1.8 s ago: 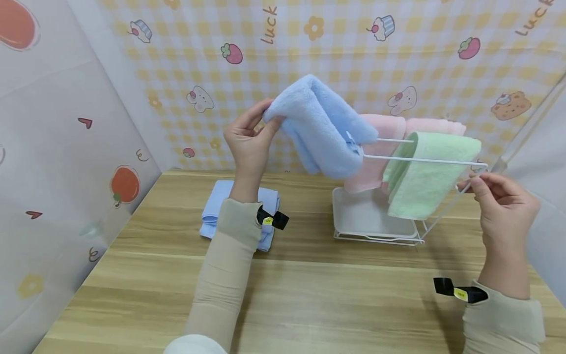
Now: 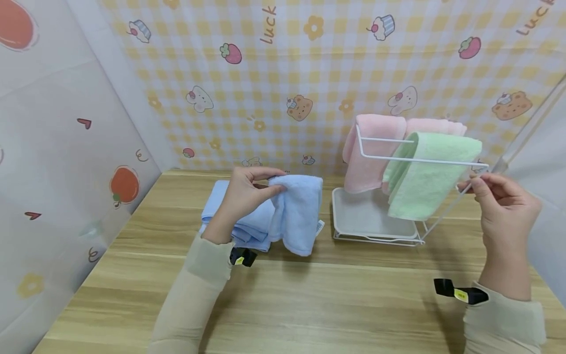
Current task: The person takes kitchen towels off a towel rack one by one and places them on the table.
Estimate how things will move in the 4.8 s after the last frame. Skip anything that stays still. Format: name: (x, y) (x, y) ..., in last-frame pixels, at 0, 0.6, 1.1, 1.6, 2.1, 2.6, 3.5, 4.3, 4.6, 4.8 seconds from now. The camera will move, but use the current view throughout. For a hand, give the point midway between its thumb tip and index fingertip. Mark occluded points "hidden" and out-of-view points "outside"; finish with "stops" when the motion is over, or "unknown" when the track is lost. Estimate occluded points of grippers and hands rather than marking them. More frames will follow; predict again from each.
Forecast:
light blue towel: hidden hidden (299, 205) (299, 211) (300, 212) (305, 215) stops
left hand: (282, 181) (284, 189) (287, 178) (287, 185) (286, 187) (288, 190) (297, 217) (340, 181) (363, 169) (380, 157)

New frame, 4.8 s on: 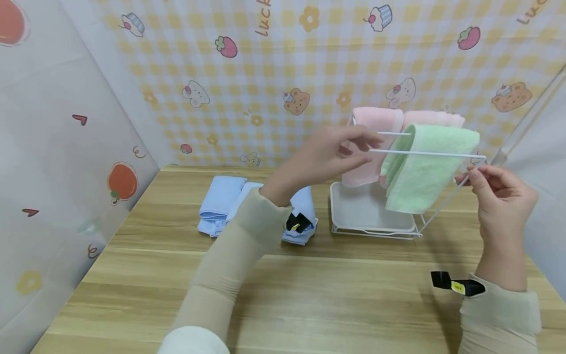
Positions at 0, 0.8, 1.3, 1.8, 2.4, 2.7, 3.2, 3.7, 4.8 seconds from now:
light green towel: (426, 167) (426, 167) (426, 167) (427, 169) (416, 169) (412, 168) (410, 167) (411, 162) (419, 148)
left hand: (377, 151) (424, 122) (440, 128) (432, 132) (416, 137) (412, 137) (413, 133) (416, 125) (422, 116)

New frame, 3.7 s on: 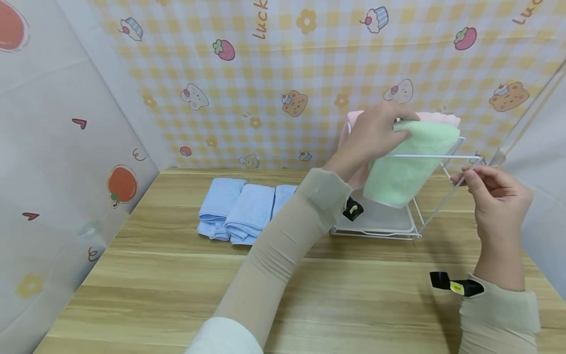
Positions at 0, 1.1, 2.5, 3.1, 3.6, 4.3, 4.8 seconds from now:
light green towel: (409, 162) (416, 149) (382, 125) (356, 119) (333, 117) (286, 168) (260, 190)
left hand: (413, 126) (418, 116) (348, 111) (309, 116) (283, 119) (260, 135) (233, 162)

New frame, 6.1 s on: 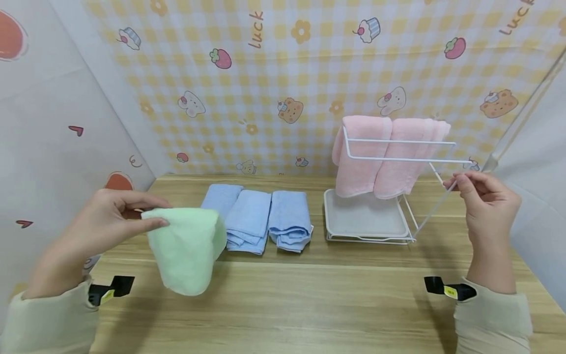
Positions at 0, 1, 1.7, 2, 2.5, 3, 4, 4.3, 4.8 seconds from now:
light green towel: (187, 247) (184, 270) (190, 263) (188, 262) (189, 259) (187, 260) (184, 257) stops
left hand: (162, 218) (180, 233) (188, 226) (183, 227) (188, 224) (191, 236) (203, 235) (217, 212) (257, 184)

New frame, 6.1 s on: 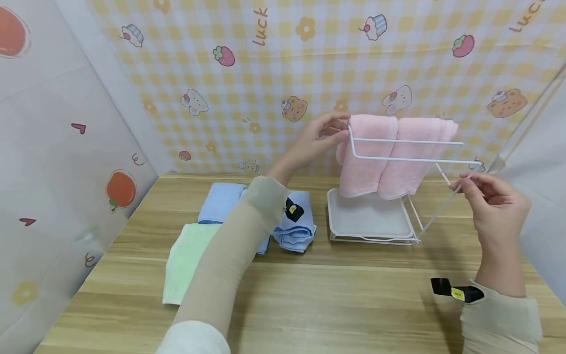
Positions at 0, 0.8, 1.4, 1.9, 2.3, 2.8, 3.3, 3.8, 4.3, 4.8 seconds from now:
pink towel: (367, 154) (367, 155) (367, 153) (368, 145) (373, 134) (369, 117) (349, 97) (335, 92) (320, 94) (282, 130)
left hand: (347, 123) (356, 118) (361, 114) (355, 105) (353, 93) (335, 83) (301, 70) (281, 70) (264, 74) (251, 91)

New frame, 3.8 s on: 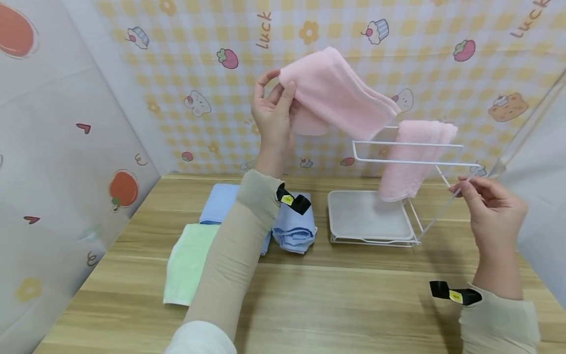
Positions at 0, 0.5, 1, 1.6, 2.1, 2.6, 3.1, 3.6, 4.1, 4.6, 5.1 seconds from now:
pink towel: (337, 94) (322, 96) (285, 132) (274, 163) (262, 189) (247, 194) (242, 215) (236, 237) (221, 268) (234, 266) (231, 271)
left hand: (284, 73) (267, 77) (254, 93) (253, 129) (252, 155) (232, 164) (211, 172) (213, 205) (212, 222) (227, 228) (230, 234)

